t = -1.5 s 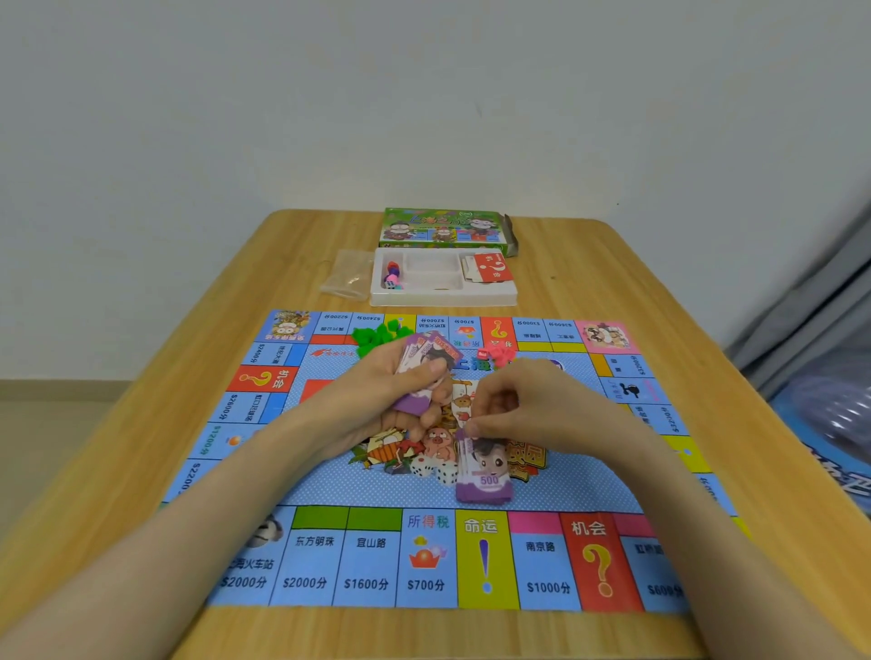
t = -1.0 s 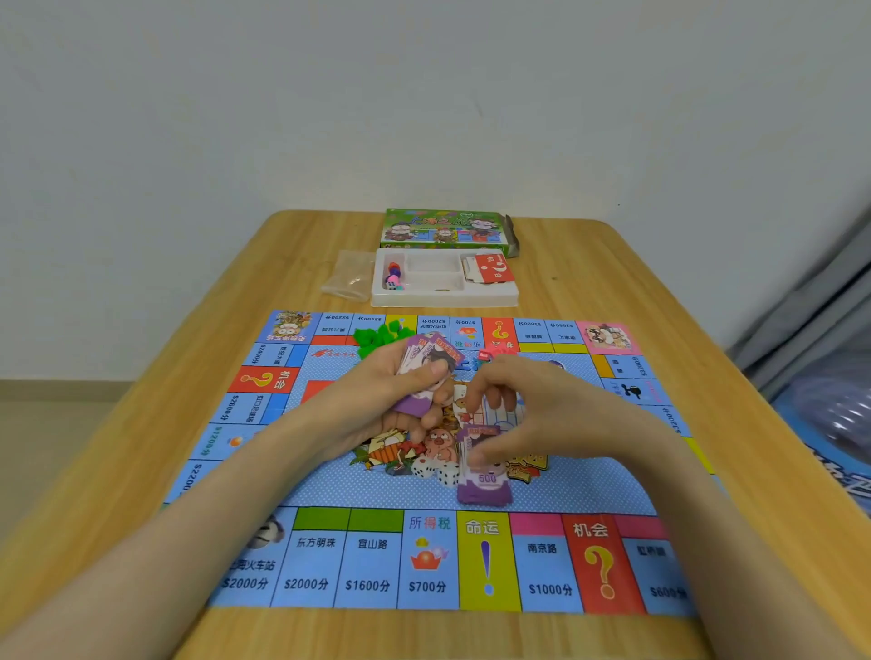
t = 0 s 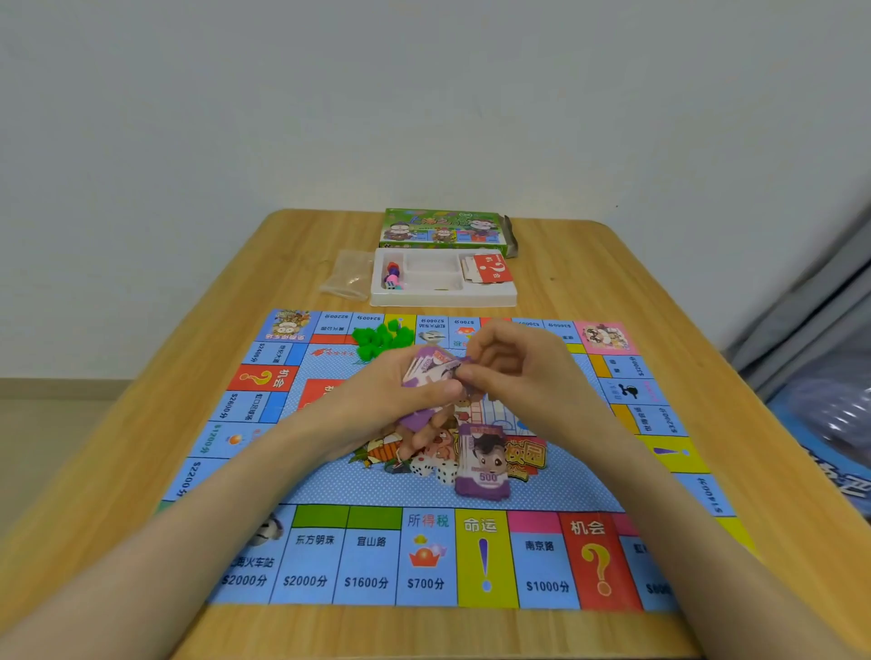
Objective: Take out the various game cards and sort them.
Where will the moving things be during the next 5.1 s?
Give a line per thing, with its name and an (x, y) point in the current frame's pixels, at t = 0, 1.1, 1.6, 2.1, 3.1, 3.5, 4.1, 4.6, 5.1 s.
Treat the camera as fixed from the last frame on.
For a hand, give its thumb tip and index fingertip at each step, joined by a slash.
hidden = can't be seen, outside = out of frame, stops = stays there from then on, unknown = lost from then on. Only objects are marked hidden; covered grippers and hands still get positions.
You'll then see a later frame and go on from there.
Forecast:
purple 500 money card: (442, 377) (482, 454) (483, 455) (483, 457) (482, 460) hidden hidden hidden hidden
purple 500 money card: hidden hidden hidden hidden (494, 345) (493, 452) (481, 453) stops
left hand: (469, 387)/(468, 381) (447, 348)/(460, 357) (447, 348)/(461, 358) (449, 347)/(462, 356) (456, 373)/(465, 355) (451, 363)/(450, 355) (450, 364)/(453, 352) (452, 364)/(454, 354) (473, 399)/(472, 374)
right hand: (452, 369)/(463, 367) (458, 405)/(476, 423) (462, 487)/(444, 415) (471, 509)/(443, 443) (501, 321)/(509, 321) (470, 421)/(480, 413) (467, 431)/(473, 410) (473, 502)/(443, 428) (449, 377)/(465, 359)

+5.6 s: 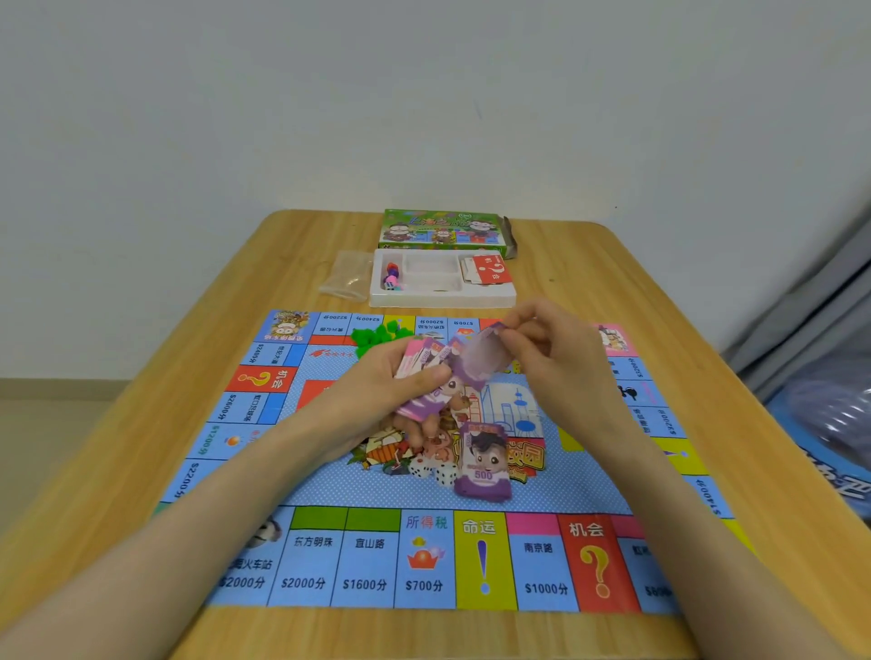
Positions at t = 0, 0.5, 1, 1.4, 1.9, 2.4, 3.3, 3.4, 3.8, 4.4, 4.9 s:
stack of game money cards: (426, 377) (422, 368) (423, 368) (422, 368) (429, 380) (425, 373) (421, 359) (420, 359) (428, 378) (425, 376) (421, 370)
purple 500 money card: (483, 354) (485, 457) (485, 457) (483, 458) (482, 465) (482, 465) hidden hidden hidden hidden hidden
purple 500 money card: hidden hidden hidden hidden (457, 386) (492, 410) (483, 457) (482, 457) (483, 459) (483, 459) hidden
purple 500 money card: hidden hidden hidden hidden hidden hidden hidden hidden (454, 378) (481, 366) (487, 444)
left hand: (453, 371)/(457, 363) (442, 361)/(444, 355) (442, 361)/(446, 352) (443, 362)/(447, 354) (464, 383)/(463, 373) (435, 362)/(455, 370) (434, 353)/(447, 337) (435, 354)/(448, 338) (459, 389)/(467, 358) (452, 376)/(461, 356) (445, 370)/(447, 351)
right hand: (498, 331)/(499, 335) (471, 427)/(479, 427) (474, 511)/(439, 430) (464, 504)/(439, 435) (459, 368)/(466, 361) (476, 375)/(479, 381) (467, 500)/(441, 423) (464, 500)/(442, 426) (462, 355)/(479, 341) (494, 338)/(487, 335) (473, 409)/(477, 417)

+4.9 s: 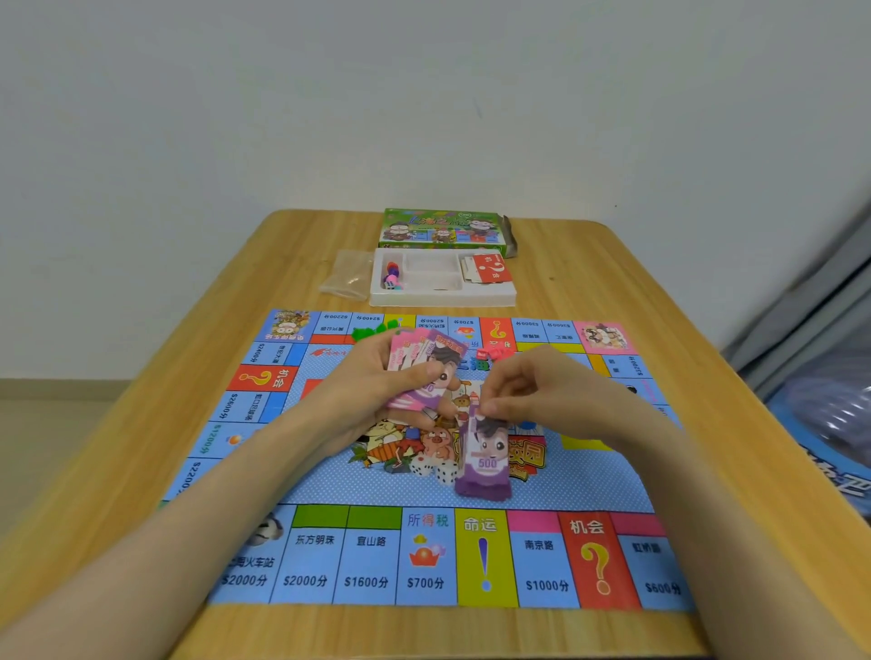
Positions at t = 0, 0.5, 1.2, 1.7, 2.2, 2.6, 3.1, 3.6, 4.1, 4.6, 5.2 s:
stack of game money cards: (422, 369) (423, 369) (421, 376) (420, 377) (416, 368) (416, 368) (415, 369) (429, 384) (426, 385) (407, 358) (418, 364)
purple 500 money card: hidden hidden (453, 377) (472, 374) (486, 455) (485, 456) (485, 457) (485, 459) (485, 459) hidden hidden
purple 500 money card: hidden hidden hidden hidden hidden hidden hidden (445, 377) (455, 365) (491, 458) (471, 469)
left hand: (446, 368)/(447, 350) (446, 370)/(448, 350) (458, 384)/(454, 354) (451, 359)/(461, 362) (428, 320)/(449, 350) (430, 321)/(450, 353) (427, 318)/(452, 353) (458, 388)/(476, 359) (467, 379)/(476, 368) (418, 325)/(440, 350) (436, 370)/(450, 341)
right hand: (474, 407)/(478, 415) (465, 431)/(468, 408) (451, 364)/(467, 368) (486, 344)/(488, 345) (469, 420)/(471, 418) (462, 428)/(474, 409) (470, 503)/(436, 428) (454, 362)/(468, 356) (472, 352)/(469, 341) (481, 423)/(478, 425) (457, 344)/(461, 352)

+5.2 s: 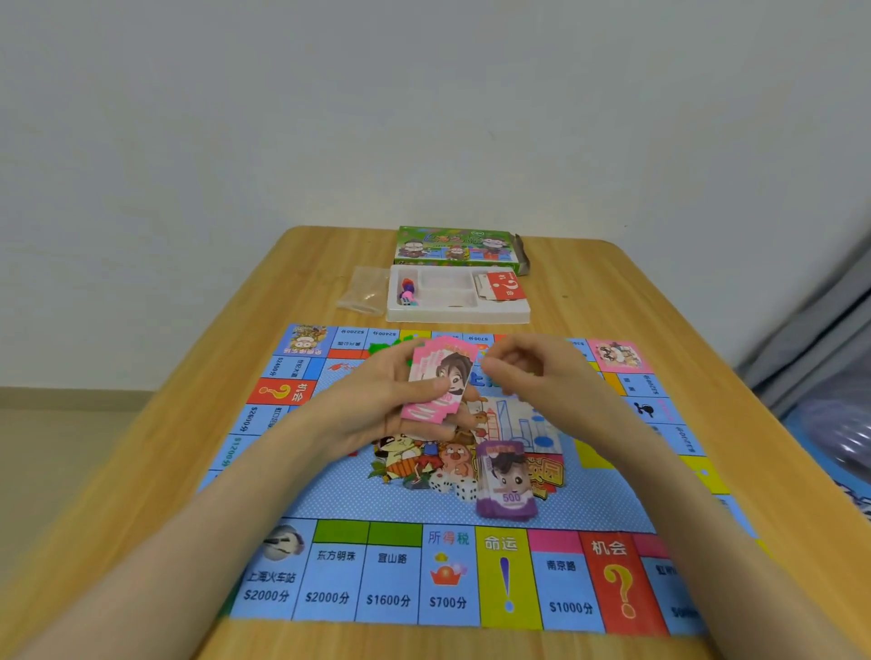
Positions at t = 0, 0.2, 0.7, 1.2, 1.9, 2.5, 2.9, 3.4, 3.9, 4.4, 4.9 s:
stack of game money cards: (438, 380) (422, 374) (399, 392) (384, 360) (385, 357) (408, 375) (387, 354) (387, 352) (386, 351) (385, 351) (406, 372)
pink 5000 money card: hidden (446, 371) (435, 383) (424, 456) (423, 480) (423, 478) (423, 478) hidden hidden hidden hidden
pink 5000 money card: hidden hidden hidden hidden hidden (427, 382) (424, 411) (424, 474) stops
left hand: (457, 386)/(469, 357) (447, 384)/(460, 351) (428, 392)/(443, 374) (403, 361)/(412, 345) (407, 356)/(413, 339) (426, 362)/(438, 354) (404, 347)/(413, 335) (403, 344)/(412, 332) (400, 342)/(411, 331) (401, 342)/(412, 330) (429, 369)/(438, 350)
right hand: (476, 360)/(480, 369) (436, 342)/(447, 332) (429, 349)/(439, 362) (414, 417)/(419, 421) (396, 454)/(414, 432) (437, 356)/(433, 340) (434, 395)/(439, 397) (410, 441)/(415, 436) (402, 510)/(387, 441) (398, 503)/(393, 441) (429, 355)/(439, 333)

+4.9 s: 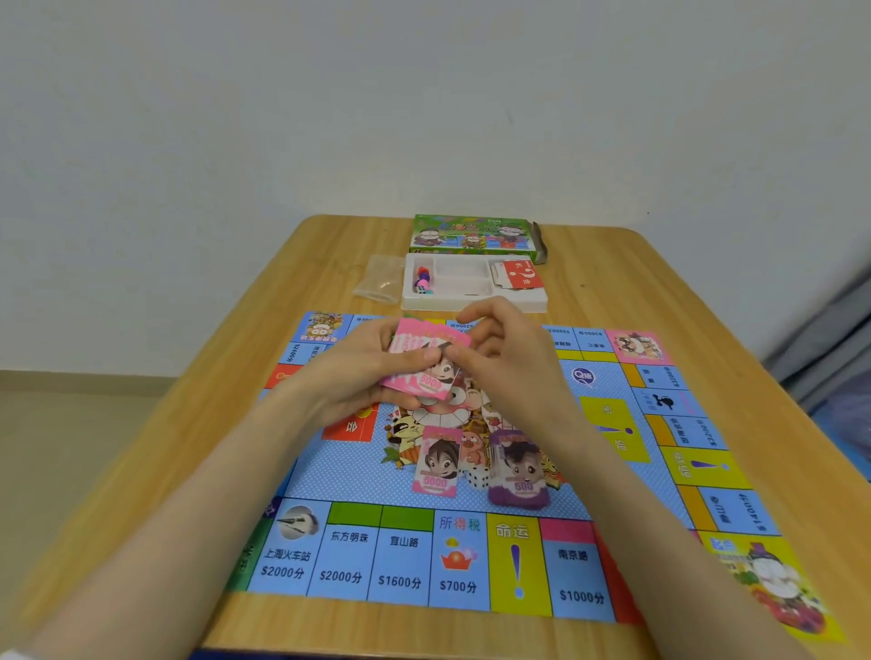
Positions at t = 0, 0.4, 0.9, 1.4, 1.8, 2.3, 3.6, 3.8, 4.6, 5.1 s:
stack of game money cards: (421, 359) (400, 335) (395, 332) (395, 331) (394, 332) (409, 347) (393, 337) (394, 336) (424, 349) (427, 364)
pink 5000 money card: (441, 366) (459, 347) (436, 449) (439, 461) (441, 464) (438, 464) hidden hidden hidden hidden
pink 5000 money card: hidden hidden hidden hidden hidden (422, 352) (438, 466) stops
pink 5000 money card: hidden hidden hidden hidden hidden hidden hidden hidden (429, 351) (451, 365)
left hand: (444, 357)/(453, 338) (423, 329)/(425, 319) (418, 321)/(423, 311) (417, 321)/(422, 311) (416, 322)/(421, 308) (438, 350)/(441, 333) (413, 296)/(426, 316) (416, 294)/(430, 316) (441, 351)/(456, 327) (455, 366)/(466, 339)
right hand: (445, 343)/(454, 321) (465, 331)/(470, 333) (423, 444)/(435, 413) (425, 466)/(434, 410) (426, 499)/(401, 428) (429, 346)/(454, 366) (416, 435)/(430, 423) (411, 469)/(407, 419) (440, 334)/(460, 348) (460, 333)/(459, 333)

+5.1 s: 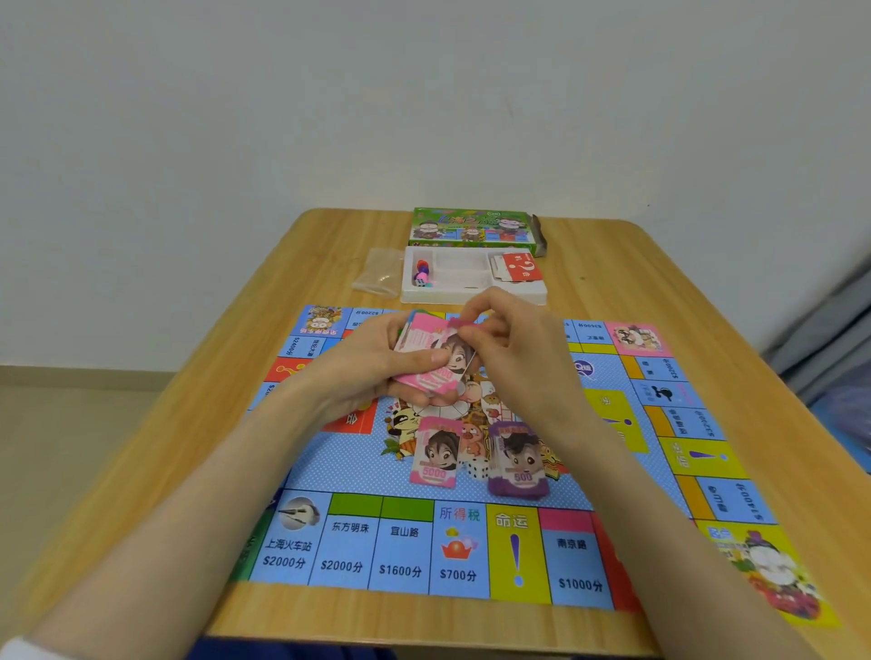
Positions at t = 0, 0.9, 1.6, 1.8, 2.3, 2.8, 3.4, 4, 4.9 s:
stack of game money cards: (426, 357) (406, 328) (404, 327) (405, 326) (404, 325) (405, 326) (404, 326) (426, 353) (401, 324)
pink 5000 money card: (450, 357) (436, 447) (434, 456) (434, 455) (436, 455) (436, 457) (437, 457) (438, 456) hidden
pink 5000 money card: hidden hidden hidden hidden hidden hidden hidden (446, 360) (436, 455)
left hand: (454, 358)/(465, 331) (428, 327)/(427, 308) (428, 324)/(428, 307) (427, 325)/(429, 307) (427, 326)/(429, 305) (428, 323)/(428, 305) (427, 325)/(427, 307) (449, 347)/(460, 330) (421, 316)/(427, 304)
right hand: (460, 326)/(458, 325) (426, 433)/(423, 403) (419, 491)/(401, 425) (426, 487)/(395, 423) (415, 500)/(390, 427) (423, 494)/(390, 423) (412, 461)/(415, 410) (456, 328)/(460, 318) (430, 413)/(440, 414)

